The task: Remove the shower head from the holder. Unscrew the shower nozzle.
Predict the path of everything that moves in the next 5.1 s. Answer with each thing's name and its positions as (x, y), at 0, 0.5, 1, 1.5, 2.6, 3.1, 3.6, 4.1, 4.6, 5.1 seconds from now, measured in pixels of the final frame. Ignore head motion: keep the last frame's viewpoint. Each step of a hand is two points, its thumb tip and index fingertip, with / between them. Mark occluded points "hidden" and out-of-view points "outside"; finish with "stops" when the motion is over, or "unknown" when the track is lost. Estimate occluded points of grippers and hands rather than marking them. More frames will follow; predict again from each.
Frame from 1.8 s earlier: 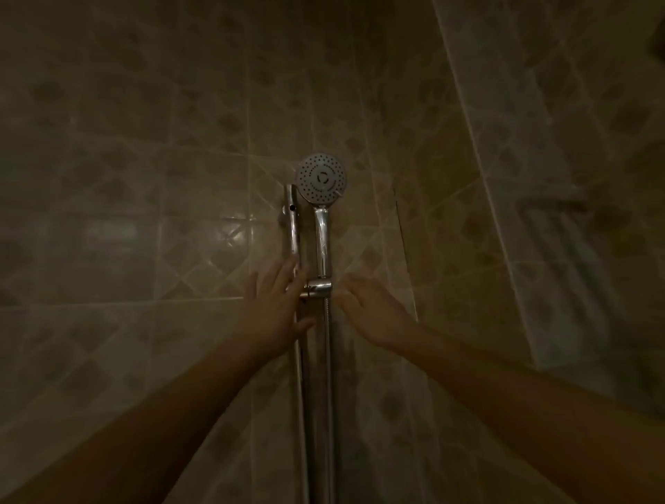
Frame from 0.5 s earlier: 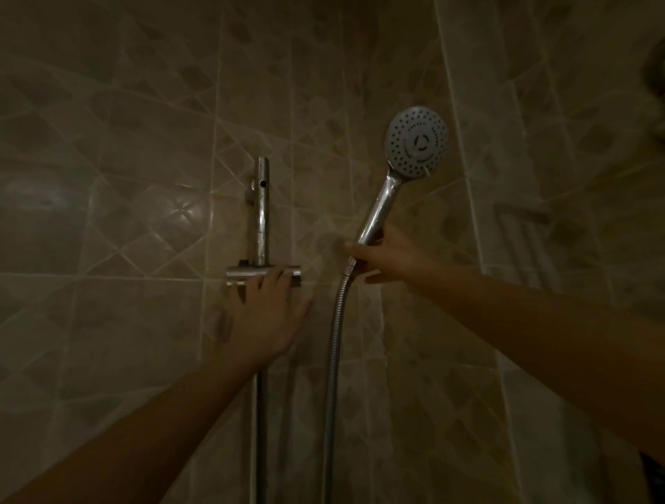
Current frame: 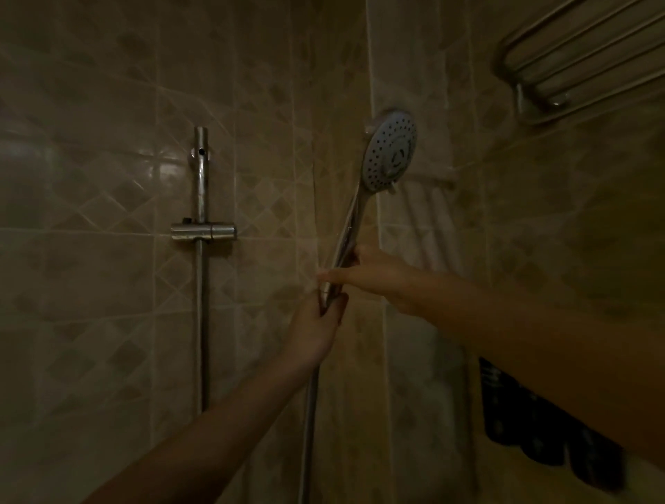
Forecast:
chrome handheld shower head: (369, 188) (601, 271) outside outside outside outside outside outside outside outside
flexible metal shower hose: (310, 410) outside outside outside outside outside outside outside outside outside
left hand: (345, 292)/(347, 308) (523, 418)/(516, 435) outside outside outside outside outside outside outside outside
right hand: (314, 274)/(322, 265) (462, 320)/(465, 323) (528, 360)/(573, 375) outside outside outside outside outside outside outside

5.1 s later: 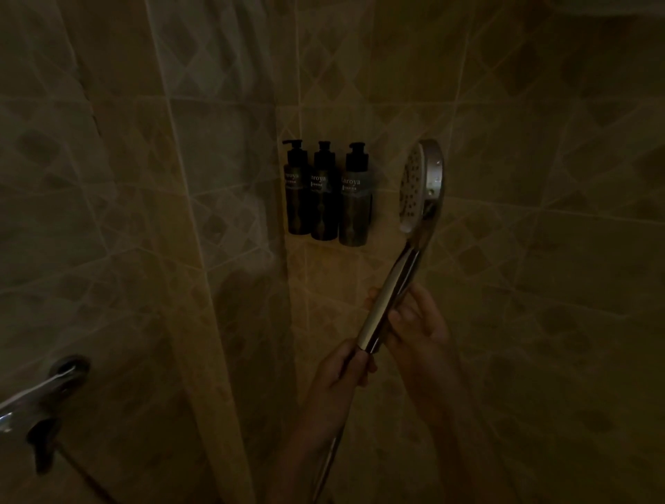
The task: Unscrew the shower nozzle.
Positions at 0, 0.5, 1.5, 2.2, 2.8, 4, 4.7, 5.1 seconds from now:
chrome handheld shower head: (417, 235) (413, 233) (426, 238) (432, 270) (450, 288) (431, 263) (451, 265) (457, 266)
flexible metal shower hose: (331, 452) (335, 454) (320, 448) outside outside (140, 500) (321, 433) (323, 429)
left hand: (364, 348)/(379, 359) (365, 343)/(380, 365) (370, 351)/(353, 347) (365, 366)/(349, 360) (369, 371)/(365, 358) (359, 351)/(359, 344) (353, 337)/(368, 350) (376, 344)/(371, 344)
right hand: (387, 312)/(393, 279) (389, 288)/(384, 269) (366, 297)/(386, 270) (395, 319)/(397, 289) (412, 299)/(400, 301) (368, 301)/(378, 286) (392, 288)/(390, 294) (392, 289)/(395, 289)

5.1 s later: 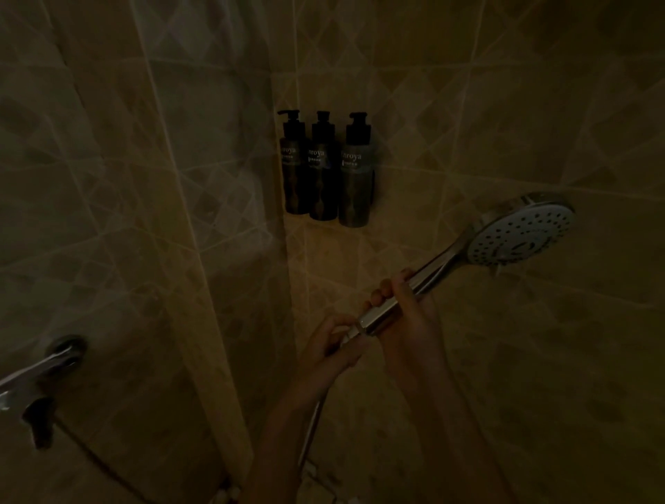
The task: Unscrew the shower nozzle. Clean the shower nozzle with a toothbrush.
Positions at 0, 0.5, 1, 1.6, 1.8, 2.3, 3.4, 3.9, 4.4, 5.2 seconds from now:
chrome handheld shower head: (464, 249) (462, 251) (463, 248) (472, 251) (478, 254) (485, 258) (493, 254) (505, 246) (408, 215) (179, 165)
flexible metal shower hose: (314, 421) (308, 429) (313, 428) (314, 432) (317, 435) (318, 438) (323, 444) (328, 436) (342, 408) (171, 335)
left hand: (372, 333)/(368, 332) (352, 331)/(362, 335) (350, 315)/(357, 353) (365, 329)/(375, 348) (370, 326)/(383, 356) (375, 340)/(376, 347) (364, 330)/(383, 357) (378, 334)/(389, 348) (375, 302)/(378, 301) (160, 208)/(165, 218)
right hand: (391, 275)/(394, 274) (389, 275)/(391, 271) (390, 274)/(392, 275) (396, 276)/(401, 277) (402, 277)/(407, 279) (409, 286)/(413, 281) (402, 280)/(415, 282) (414, 275)/(428, 273) (368, 292)/(355, 283) (148, 241)/(170, 248)

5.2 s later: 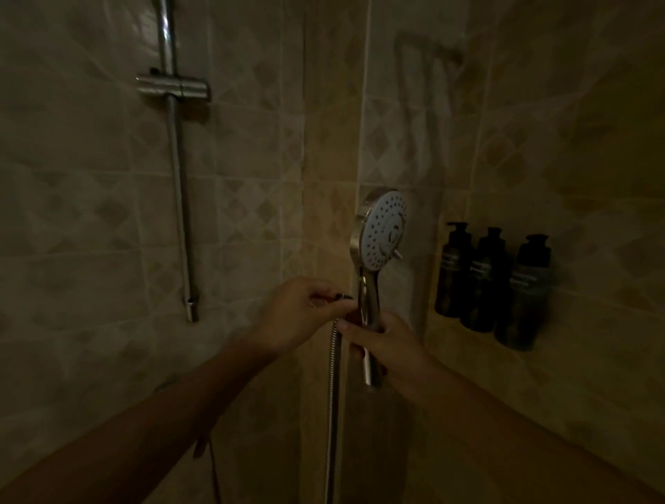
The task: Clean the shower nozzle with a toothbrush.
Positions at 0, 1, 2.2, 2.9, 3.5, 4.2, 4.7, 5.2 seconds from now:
chrome handheld shower head: (370, 267) (241, 48) (222, 40) (245, 140) (202, 314) (128, 396) (124, 392) (140, 402)
flexible metal shower hose: (332, 410) (249, 198) (231, 202) (231, 343) stops
white toothbrush: (205, 384) (205, 384) (205, 384) (205, 384) (205, 384) (205, 384) (204, 397) (202, 413)
left hand: (353, 301)/(354, 309) (184, 106)/(184, 69) (182, 108)/(181, 70) (241, 215)/(241, 207) (162, 377)/(158, 379) (116, 418)/(125, 431) (110, 412)/(112, 432) (123, 425)/(132, 429)
right hand: (335, 323)/(344, 329) (209, 84)/(218, 92) (197, 72)/(202, 88) (204, 171)/(216, 186) (175, 325)/(171, 332) (167, 407)/(165, 405) (184, 385)/(181, 382) (201, 421)/(196, 419)

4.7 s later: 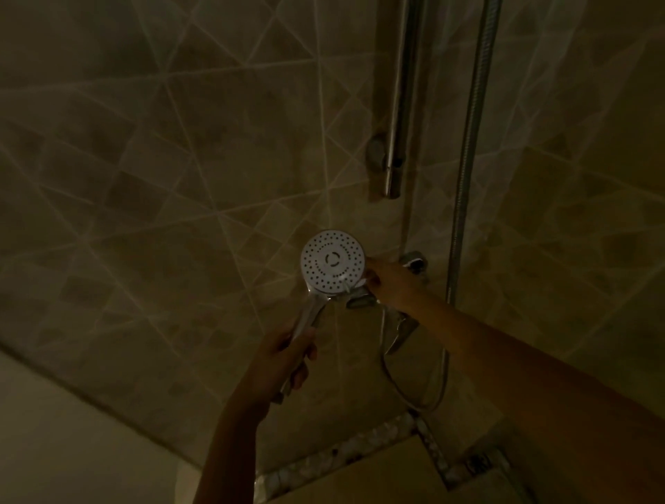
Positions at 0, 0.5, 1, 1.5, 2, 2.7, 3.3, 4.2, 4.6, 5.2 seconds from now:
chrome handheld shower head: (321, 293) (351, 311) (587, 382) outside outside outside outside outside outside outside
white toothbrush: (409, 302) (428, 328) outside outside outside outside outside outside outside outside
left hand: (319, 322)/(318, 339) (341, 341)/(349, 344) (568, 417)/(587, 462) outside outside outside outside outside outside outside
right hand: (367, 277)/(358, 271) (434, 340)/(434, 341) outside outside outside outside outside outside outside outside

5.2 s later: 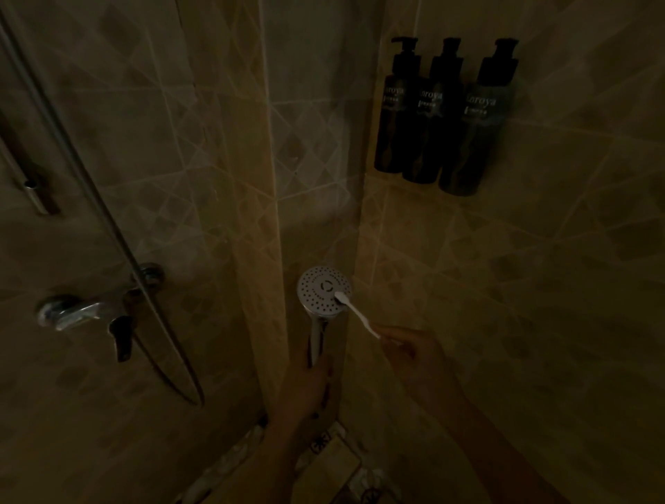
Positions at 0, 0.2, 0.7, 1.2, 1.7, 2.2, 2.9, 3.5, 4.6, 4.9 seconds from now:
chrome handheld shower head: (319, 317) (323, 315) (324, 316) (332, 320) (333, 324) (332, 313) (333, 306) (339, 307) (338, 301) (338, 300)
white toothbrush: (367, 323) (371, 317) (356, 326) (371, 326) (365, 335) (363, 326) (356, 307) (381, 283) (384, 280) (374, 296)
left hand: (332, 347)/(328, 332) (332, 346)/(329, 331) (330, 347)/(331, 338) (338, 349)/(344, 346) (339, 356)/(343, 346) (341, 333)/(339, 319) (336, 325)/(342, 315) (336, 330)/(348, 325) (333, 324)/(347, 321) (336, 322)/(349, 324)
right hand: (384, 337)/(373, 322) (386, 333)/(374, 321) (372, 346)/(359, 331) (390, 346)/(374, 326) (383, 354)/(371, 336) (379, 344)/(369, 326) (374, 323)/(360, 302) (394, 301)/(381, 290) (397, 296)/(387, 278) (389, 317)/(377, 295)

